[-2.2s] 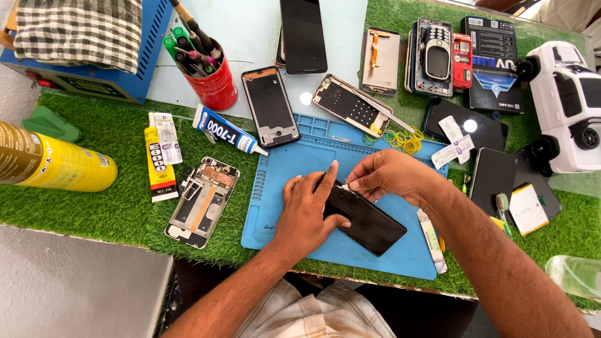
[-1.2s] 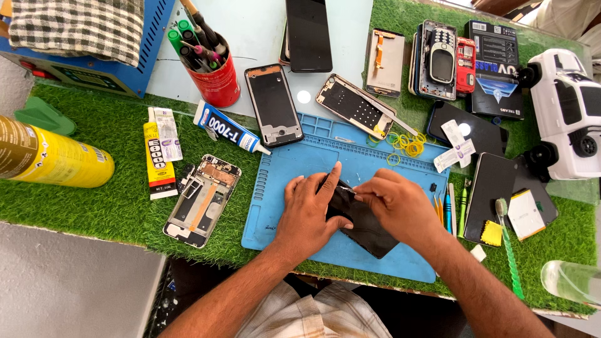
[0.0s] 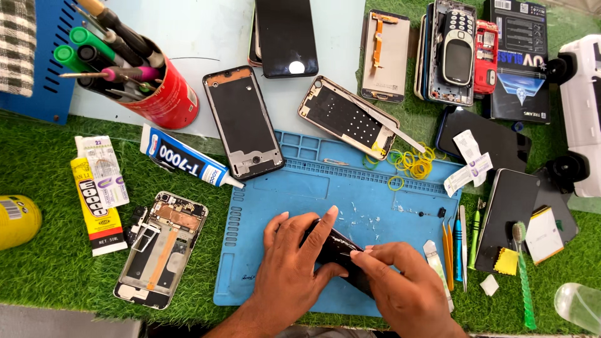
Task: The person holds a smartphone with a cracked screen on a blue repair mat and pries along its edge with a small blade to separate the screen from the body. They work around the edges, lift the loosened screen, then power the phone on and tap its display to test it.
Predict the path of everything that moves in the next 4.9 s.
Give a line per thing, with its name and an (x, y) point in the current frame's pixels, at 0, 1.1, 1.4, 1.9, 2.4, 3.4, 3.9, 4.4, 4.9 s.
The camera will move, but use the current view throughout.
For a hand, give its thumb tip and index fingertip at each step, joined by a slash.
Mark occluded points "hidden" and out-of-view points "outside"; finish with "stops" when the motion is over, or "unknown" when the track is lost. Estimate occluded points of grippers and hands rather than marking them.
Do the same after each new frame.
black smartphone with cracked screen: (347, 261) (344, 265) (350, 264) (358, 257) (362, 252) (361, 247) (358, 243) stops
small metal blade: (355, 247) (350, 252) (352, 247) (354, 230) (348, 220) (343, 211) (343, 206) (356, 208) (387, 223)
left hand: (346, 272)/(332, 211) (344, 280)/(330, 219) (345, 280)/(330, 216) (346, 269)/(327, 203) (348, 263)/(329, 198) (349, 256)/(331, 192) (346, 250)/(329, 187) stops
right hand: (368, 266)/(356, 252) (367, 272)/(358, 255) (367, 257)/(361, 244) (365, 230)/(357, 224) (352, 215)/(351, 213) (355, 207)/(352, 207) (347, 205)/(345, 202) (358, 200)/(357, 200) (369, 214)/(356, 204)

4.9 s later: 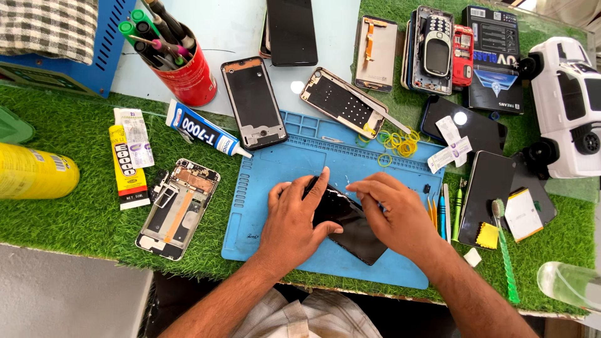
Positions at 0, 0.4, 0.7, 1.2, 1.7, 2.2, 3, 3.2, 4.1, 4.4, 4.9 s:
black smartphone with cracked screen: (349, 223) (346, 225) (340, 225) (341, 230) (336, 237) (333, 235) (343, 239) (344, 239) (343, 234) (342, 227) (336, 219)
small metal blade: (380, 206) (339, 193) (338, 195) (349, 210) hidden hidden (407, 225) (407, 224) (404, 222) (409, 223) (409, 220)
left hand: (342, 232)/(325, 172) (344, 234)/(327, 174) (344, 237)/(327, 177) (341, 243)/(324, 182) (338, 253)/(321, 193) (338, 254)/(322, 193) (338, 259)/(317, 193) (337, 260)/(316, 195) (333, 247)/(315, 184) (330, 238)/(312, 176) (325, 224)/(309, 165)
right hand: (363, 197)/(352, 189) (348, 208)/(345, 196) (348, 213)/(346, 197) (354, 226)/(352, 213) (344, 223)/(343, 214) (348, 229)/(344, 213) (383, 217)/(388, 214) (378, 219)/(390, 215) (386, 215)/(385, 203) (386, 216)/(395, 216) (400, 215)/(395, 203)

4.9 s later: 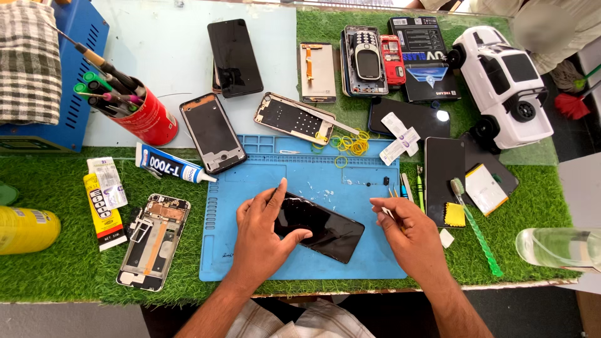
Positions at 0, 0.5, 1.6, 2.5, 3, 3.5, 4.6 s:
black smartphone with cracked screen: (318, 228) (313, 228) (350, 198) (337, 207) (372, 200) (339, 209) (343, 207)
small metal blade: (390, 216) (379, 233) hidden hidden hidden hidden hidden
left hand: (310, 235)/(283, 181) (305, 236)/(279, 179) (276, 205)/(273, 187) (262, 212)/(263, 207) (278, 217)/(295, 186) (314, 222)/(308, 198) (317, 207)/(281, 157)
right hand: (380, 213)/(373, 202) (365, 227)/(362, 219) (371, 217)/(379, 207) (360, 225)/(368, 214) (399, 217)/(403, 213) (381, 221)/(370, 219) (374, 231)/(368, 221)

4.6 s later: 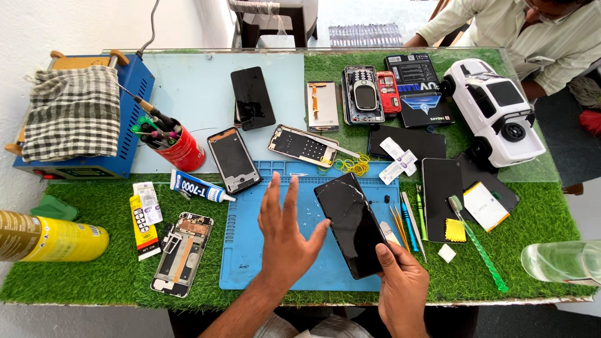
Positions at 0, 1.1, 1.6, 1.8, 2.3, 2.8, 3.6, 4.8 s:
black smartphone with cracked screen: (353, 225) (337, 228) (258, 224) (242, 227) (264, 236) (275, 253) (293, 252) (311, 250)
small metal blade: hidden hidden (365, 250) (357, 248) (338, 244) (343, 241) hidden hidden
left hand: (326, 224)/(292, 178) (311, 234)/(313, 223) (238, 226)/(248, 218) (222, 231)/(231, 221) (245, 236)/(255, 229) (258, 245)/(271, 239) (274, 247)/(286, 234) (293, 242)/(306, 233)
right hand: (383, 248)/(378, 239) (372, 246)/(364, 239) (362, 252)/(363, 229) (349, 280)/(343, 270) (341, 250)/(339, 245) (346, 247)/(346, 241) (345, 273)/(345, 273) (355, 272)/(352, 266)

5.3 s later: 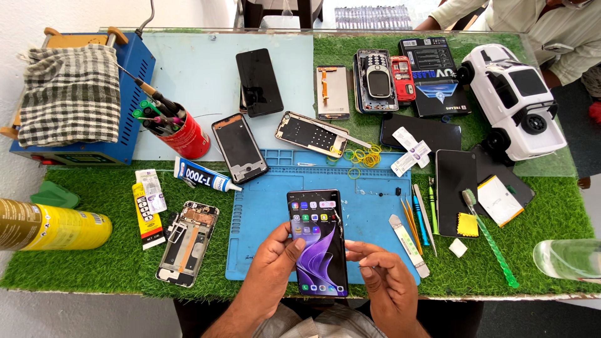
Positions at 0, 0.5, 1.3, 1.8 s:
left hand: (303, 239)/(314, 230) (304, 247)/(316, 236) (306, 247)/(315, 230) (288, 237)/(309, 229)

